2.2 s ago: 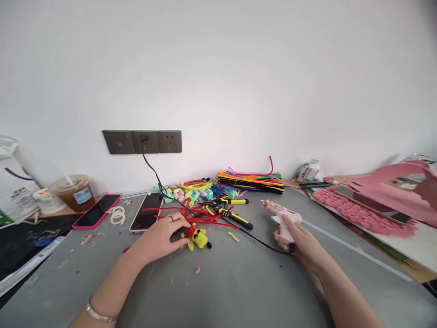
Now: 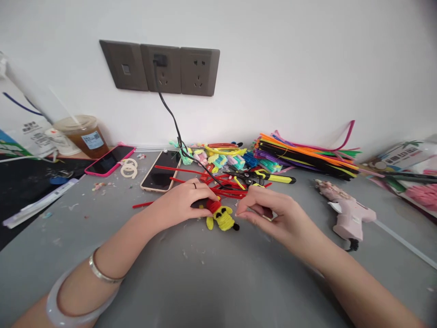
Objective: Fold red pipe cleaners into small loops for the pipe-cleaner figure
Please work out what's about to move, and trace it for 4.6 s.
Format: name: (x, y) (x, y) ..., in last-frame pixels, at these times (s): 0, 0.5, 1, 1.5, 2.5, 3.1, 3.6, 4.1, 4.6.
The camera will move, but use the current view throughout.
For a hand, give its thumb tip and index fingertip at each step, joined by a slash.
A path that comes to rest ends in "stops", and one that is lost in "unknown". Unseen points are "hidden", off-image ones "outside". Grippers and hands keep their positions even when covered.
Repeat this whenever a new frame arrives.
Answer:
left hand: (211, 213)/(218, 203) (215, 217)/(218, 208) (215, 217)/(218, 208) (211, 218)/(210, 212) (209, 216)/(206, 211) stops
right hand: (239, 211)/(238, 220) (237, 216)/(235, 224) (234, 217)/(235, 220) (239, 203)/(240, 208) (239, 212)/(235, 217) (240, 212)/(237, 217) stops

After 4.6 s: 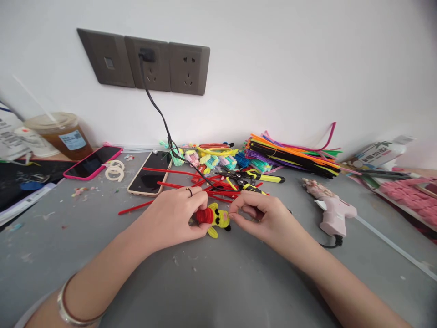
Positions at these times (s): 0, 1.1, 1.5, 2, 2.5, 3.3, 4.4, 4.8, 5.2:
yellow and red pipe-cleaner figure: (214, 217) (210, 222) (212, 233) (217, 237) stops
small pink decorative piece: (225, 217) (214, 229) (215, 240) stops
orange pipe cleaner: hidden hidden hidden hidden hidden hidden (292, 148) (296, 151) (303, 148)
left hand: (202, 218)/(198, 216) (199, 213)/(208, 209) (200, 210)/(202, 210) (188, 183)/(171, 198) (186, 183)/(170, 198) (187, 183)/(175, 197) (259, 135)/(254, 132) (261, 137)/(255, 136) (265, 133)/(255, 136)
right hand: (232, 214)/(232, 219) (244, 187)/(246, 192) (242, 189)/(243, 197) (247, 186)/(260, 205) (234, 195)/(245, 210) (244, 188)/(247, 204) (286, 157)/(277, 155) (282, 153)/(277, 143) (285, 152)/(280, 141)

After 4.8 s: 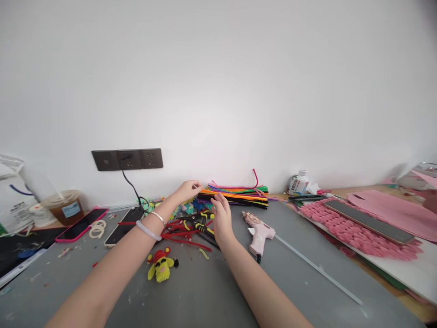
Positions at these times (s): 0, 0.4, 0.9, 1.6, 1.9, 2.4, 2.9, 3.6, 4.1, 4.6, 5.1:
orange pipe cleaner: (231, 195) (229, 193) (195, 190) (178, 176) (221, 233) (191, 215) (181, 213) (184, 207) (217, 224) (222, 233) (211, 196)
left hand: (206, 189)/(204, 188) (204, 187)/(200, 189) (164, 187)/(157, 192) (122, 197)/(116, 203) (163, 224)/(161, 227) (159, 235)/(165, 239) (171, 259)/(165, 259) (172, 256)/(163, 253) (165, 236)/(166, 238) (166, 235)/(164, 241) (170, 243)/(166, 253)
right hand: (213, 199)/(216, 191) (214, 198)/(217, 190) (216, 198)/(218, 191) (202, 203)/(197, 198) (180, 222)/(179, 226) (170, 237)/(171, 246) (169, 243)/(170, 244) (167, 247)/(171, 253) (170, 237)/(172, 236) (165, 242)/(168, 242) (172, 236)/(174, 239)

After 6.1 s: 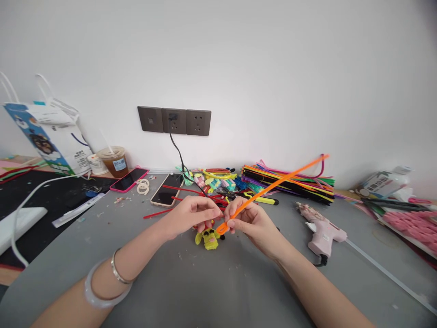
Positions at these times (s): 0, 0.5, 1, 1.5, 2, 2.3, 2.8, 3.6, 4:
yellow and red pipe-cleaner figure: (209, 237) (209, 237) (209, 242) (215, 247) (214, 217) (219, 226) (221, 235) (220, 231) (220, 235)
small pink decorative piece: (211, 241) (211, 241) (211, 249) (210, 253) (212, 224) (215, 233) (217, 242) (217, 238) (217, 242)
orange pipe cleaner: (271, 187) (248, 182) (256, 189) (264, 186) (258, 181) (243, 184) (259, 175) (251, 188) (249, 192)
left hand: (222, 210)/(219, 218) (211, 212)/(194, 221) (218, 221)/(215, 228) (215, 276)/(221, 239) (221, 239)/(215, 204) (223, 251)/(223, 215) (222, 264)/(228, 220) (224, 256)/(227, 218) (223, 260)/(229, 223)
right hand: (226, 220)/(231, 217) (226, 213)/(227, 208) (227, 213)/(232, 211) (233, 208)/(238, 206) (239, 202)/(234, 191) (236, 213)/(228, 196) (231, 227)/(226, 218) (231, 217)/(236, 217) (236, 204)/(238, 217)

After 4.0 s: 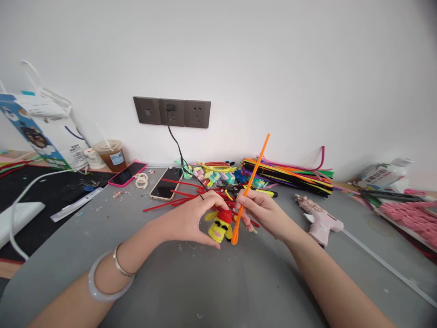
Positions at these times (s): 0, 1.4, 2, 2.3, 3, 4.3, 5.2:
yellow and red pipe-cleaner figure: (221, 226) (222, 230) (223, 229) (226, 225) (222, 218) (220, 215) (217, 215)
orange pipe cleaner: (249, 184) (257, 181) (258, 180) (264, 177) (265, 175) (271, 156) (268, 159)
left hand: (223, 250)/(229, 214) (221, 255)/(232, 220) (222, 253)/(232, 220) (225, 247)/(233, 217) (214, 232)/(220, 213) (217, 234)/(217, 205) (191, 194)/(189, 196)
right hand: (236, 196)/(238, 209) (231, 200)/(241, 211) (231, 199)/(239, 209) (234, 194)/(241, 206) (265, 170)/(258, 191) (270, 152)/(276, 163) (235, 190)/(235, 197)

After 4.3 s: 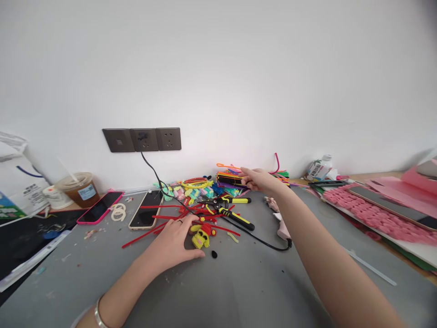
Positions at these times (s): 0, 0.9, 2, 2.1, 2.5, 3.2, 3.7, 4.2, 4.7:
yellow and red pipe-cleaner figure: (202, 235) (199, 236) (199, 236) (199, 236) (199, 236) (200, 232) (198, 239) (199, 247) (200, 247)
red pipe cleaner: (184, 218) (184, 218) (183, 201) (172, 194) (95, 149) (265, 192) (232, 193) (217, 194) (217, 195)
left hand: (204, 254)/(200, 223) (173, 218)/(172, 220) (152, 191)/(158, 191) (133, 184)/(140, 184) (147, 188)/(154, 192) (195, 239)/(192, 237) (193, 246)/(194, 234) (195, 241)/(205, 231) (197, 242)/(204, 235)
right hand: (237, 166)/(243, 175) (214, 206)/(215, 212) (213, 212)/(212, 217) (214, 207)/(213, 212) (208, 209)/(205, 206) (230, 182)/(230, 192) (220, 196)/(220, 199) (211, 217)/(207, 213) (206, 221)/(208, 221)

